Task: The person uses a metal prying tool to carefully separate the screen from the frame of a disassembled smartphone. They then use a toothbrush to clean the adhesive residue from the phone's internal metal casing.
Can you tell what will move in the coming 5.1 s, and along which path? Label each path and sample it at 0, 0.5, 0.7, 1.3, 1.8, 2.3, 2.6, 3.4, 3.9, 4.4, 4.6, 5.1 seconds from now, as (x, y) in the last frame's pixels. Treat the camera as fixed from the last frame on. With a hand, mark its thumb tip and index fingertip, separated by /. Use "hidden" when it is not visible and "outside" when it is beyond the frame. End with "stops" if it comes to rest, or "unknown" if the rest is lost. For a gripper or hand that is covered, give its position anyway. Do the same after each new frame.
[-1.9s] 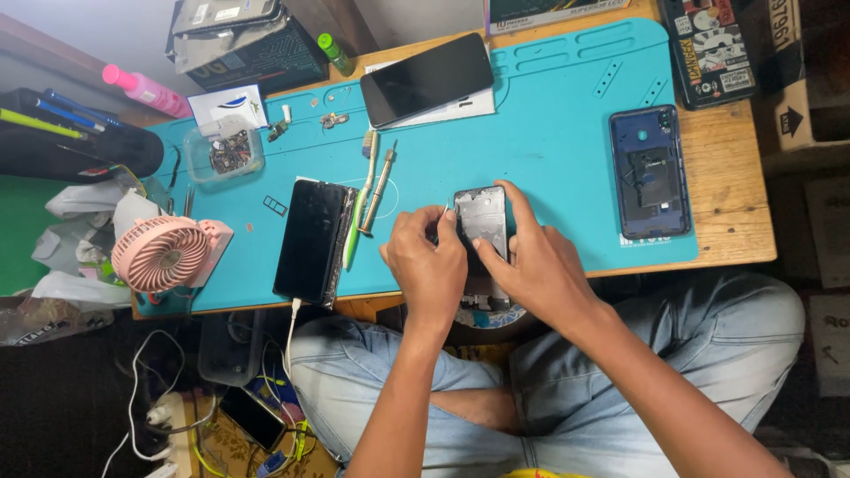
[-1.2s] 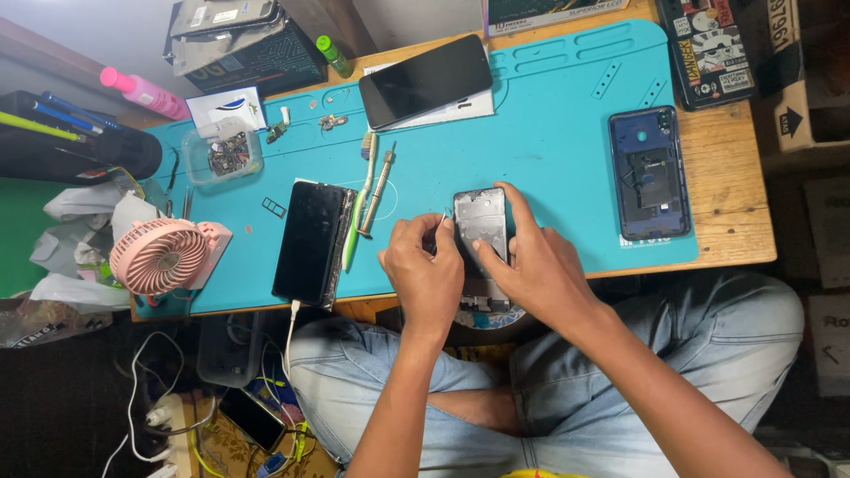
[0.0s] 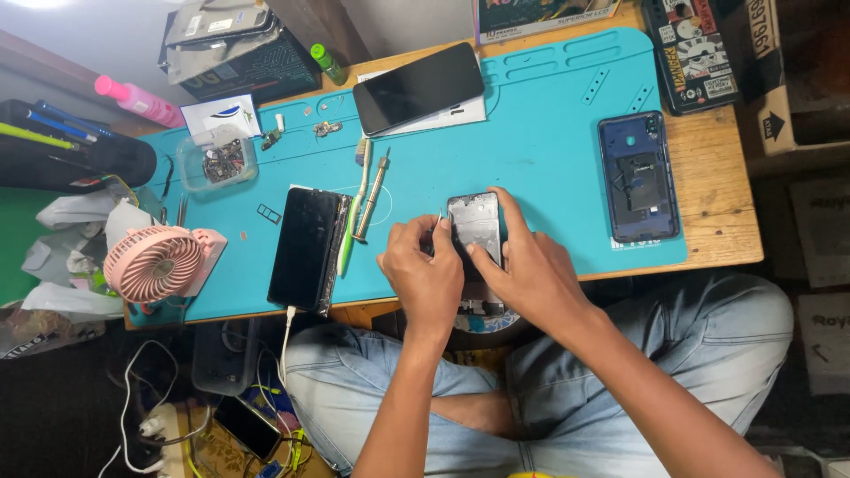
curved metal tweezers: (430, 232) (429, 230) (426, 230) (426, 224) (423, 225) (425, 231) (420, 231) (401, 224) (400, 242) (401, 235) (404, 232) (405, 241)
left hand: (442, 228)/(441, 225) (440, 226)/(442, 223) (440, 223)/(439, 220) (439, 214)/(440, 212) (435, 216)/(436, 215) (437, 225)/(440, 222) (435, 222)/(436, 223) (425, 216)/(435, 212) (409, 234)/(414, 235) (414, 226)/(410, 234) (421, 222)/(416, 231) (422, 234)/(418, 243)

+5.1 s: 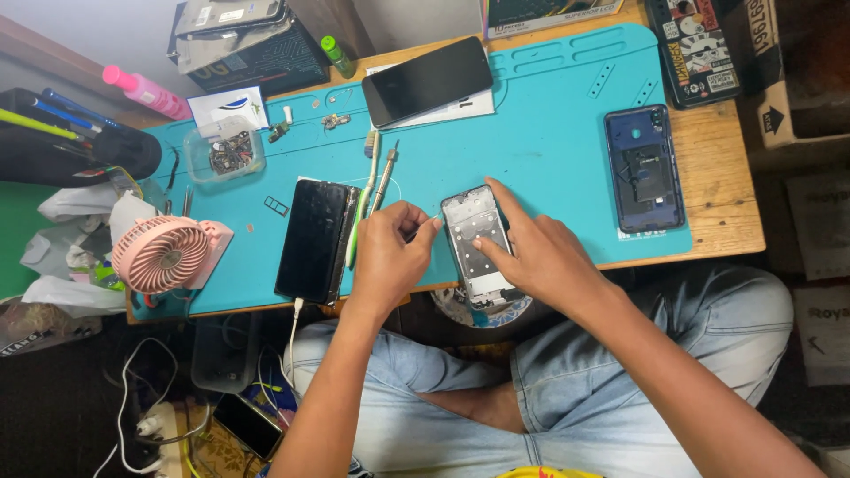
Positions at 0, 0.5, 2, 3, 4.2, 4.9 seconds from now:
curved metal tweezers: (416, 231) (416, 236) (422, 257) (424, 271) (439, 312) (437, 320)
left hand: (433, 224)/(429, 233) (435, 228)/(431, 237) (439, 251)/(436, 258) (442, 261)/(438, 270) (458, 308)/(454, 312) (454, 314)/(449, 319)
right hand: (482, 245)/(488, 184) (482, 245)/(488, 185) (480, 245)/(489, 187) (480, 245)/(489, 187) (482, 248)/(493, 187) (471, 266)/(495, 186)

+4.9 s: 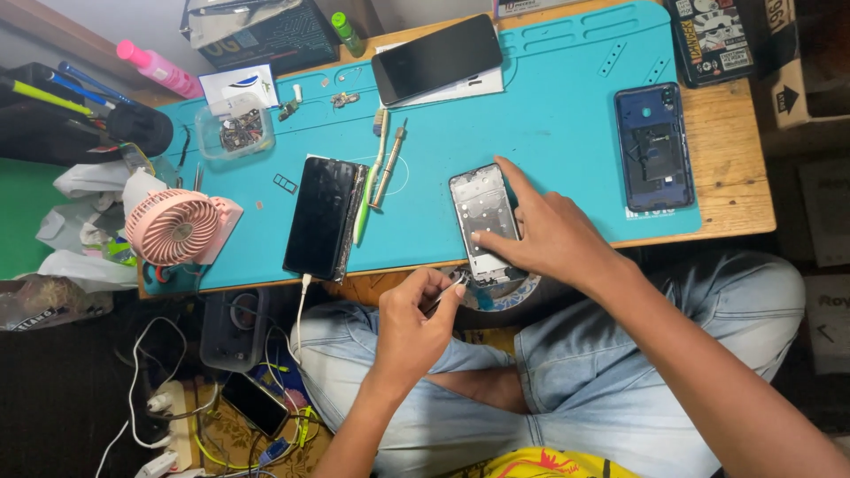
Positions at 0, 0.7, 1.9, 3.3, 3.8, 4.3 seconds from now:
disassembled smartphone frame: (487, 226) (488, 226) (501, 209) stops
curved metal tweezers: (442, 295) (446, 291) (449, 285) (452, 280) (452, 284) (451, 291)
left hand: (459, 289)/(454, 294) (465, 285)/(459, 291) (460, 273)/(463, 277) (466, 267)/(467, 276) (462, 272)/(464, 277) (464, 279)/(463, 289)
right hand: (477, 240)/(501, 162) (479, 266)/(499, 157) (484, 239)/(526, 150) (480, 239)/(528, 157) (479, 240)/(528, 157) (480, 240)/(528, 147)

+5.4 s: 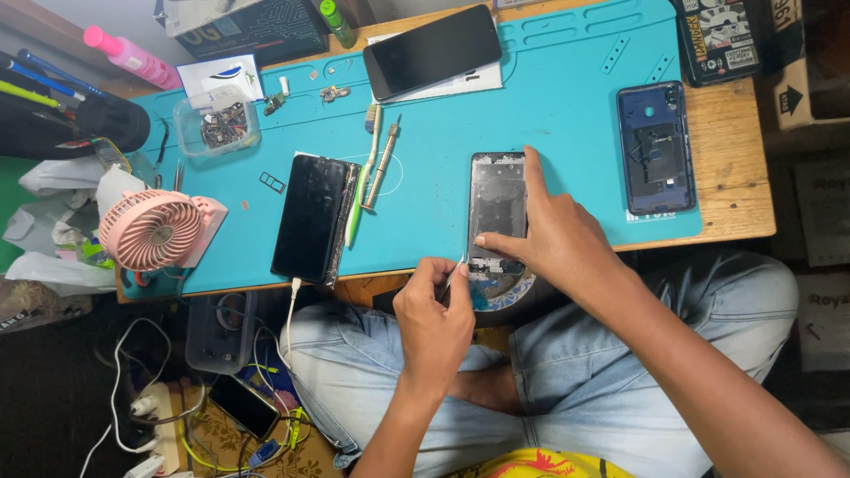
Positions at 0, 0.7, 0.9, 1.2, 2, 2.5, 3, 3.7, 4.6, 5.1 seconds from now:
disassembled smartphone frame: (498, 214) (497, 211) (497, 212) (496, 211) (497, 211) (496, 212) (494, 212) (497, 211) (513, 232) (519, 230)
curved metal tweezers: (449, 283) (451, 231) (448, 249) (449, 213) (449, 199) (446, 201) (448, 177) (403, 223) stops
green and white toothbrush: (365, 175) (365, 175) (365, 175) (365, 175) (365, 175) (365, 175) (365, 175) (370, 151) (470, 211) (450, 214)
left hand: (459, 269)/(459, 282) (460, 218)/(461, 231) (459, 234)/(459, 248) (460, 194)/(458, 210) (459, 184)/(461, 198) (458, 187)/(459, 199) (464, 164)/(460, 173) (379, 177)/(374, 164) (461, 224)/(474, 216) (441, 230)/(448, 223)
right hand: (477, 243)/(529, 147) (482, 240)/(528, 147) (478, 241)/(526, 147) (486, 241)/(526, 145) (477, 241)/(526, 158) (483, 241)/(524, 157) (472, 247)/(526, 159) (489, 224)/(530, 149) (518, 215)/(530, 172) (523, 216)/(530, 167)

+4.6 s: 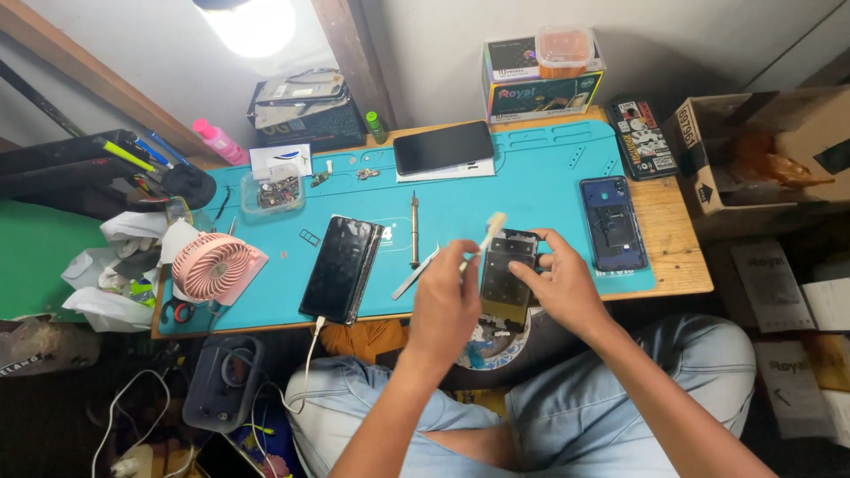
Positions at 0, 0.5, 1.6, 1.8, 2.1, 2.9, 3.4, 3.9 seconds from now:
disassembled smartphone frame: (509, 278) (514, 273) (522, 251) (519, 255) (530, 244) (561, 212) (556, 221) (560, 222)
green and white toothbrush: (475, 255) (459, 259) (472, 250) (486, 239) (491, 249) (511, 302) (489, 292) (469, 293)
left hand: (470, 262)/(480, 256) (454, 267)/(459, 262) (463, 267)/(473, 245) (476, 261)/(487, 227) (480, 276)/(491, 240) (502, 324)/(517, 290) (472, 320)/(491, 282) (466, 310)/(476, 278)
right hand: (512, 263)/(520, 232) (516, 261)/(520, 225) (514, 269)/(533, 208) (506, 272)/(523, 202) (523, 259)/(544, 193) (549, 230)/(572, 177) (545, 238)/(565, 183) (552, 239)/(572, 182)

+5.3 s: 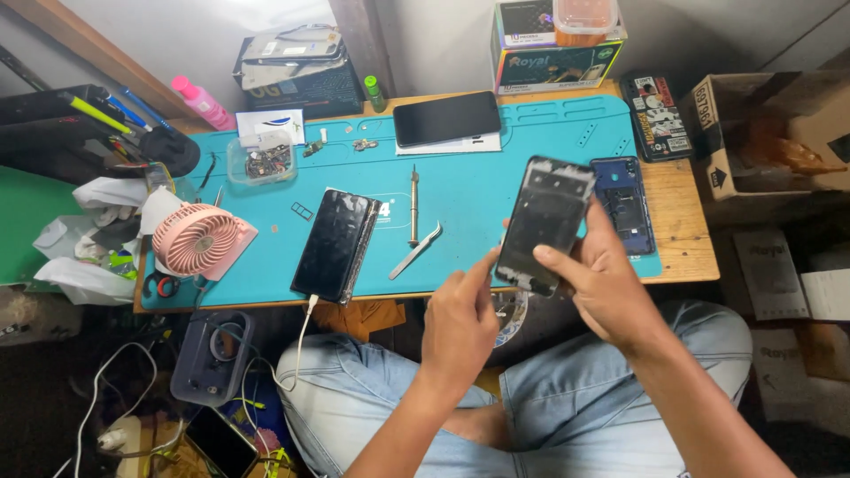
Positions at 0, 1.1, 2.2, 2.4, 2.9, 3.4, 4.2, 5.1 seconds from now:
disassembled smartphone frame: (545, 226) (578, 204) (535, 245) (587, 212) (543, 258) (536, 268) (499, 318) (438, 347)
curved metal tweezers: (416, 251) (416, 251) (416, 251) (416, 251) (416, 251) (434, 229) (421, 300) (360, 336)
green and white toothbrush: (497, 252) (482, 269) (495, 230) (475, 294) (384, 223) stops
left hand: (480, 284)/(497, 250) (476, 294)/(484, 258) (477, 262)/(494, 224) (465, 311)/(482, 287) (378, 240)/(379, 219) (431, 229)/(433, 235) (452, 279)/(464, 291) (401, 307)/(409, 316)
right hand: (532, 246)/(557, 176) (564, 221)/(594, 162) (525, 264)/(549, 195) (573, 230)/(606, 174) (541, 275)/(548, 240) (537, 282)/(541, 248) (497, 342)/(496, 304) (435, 360)/(429, 332)

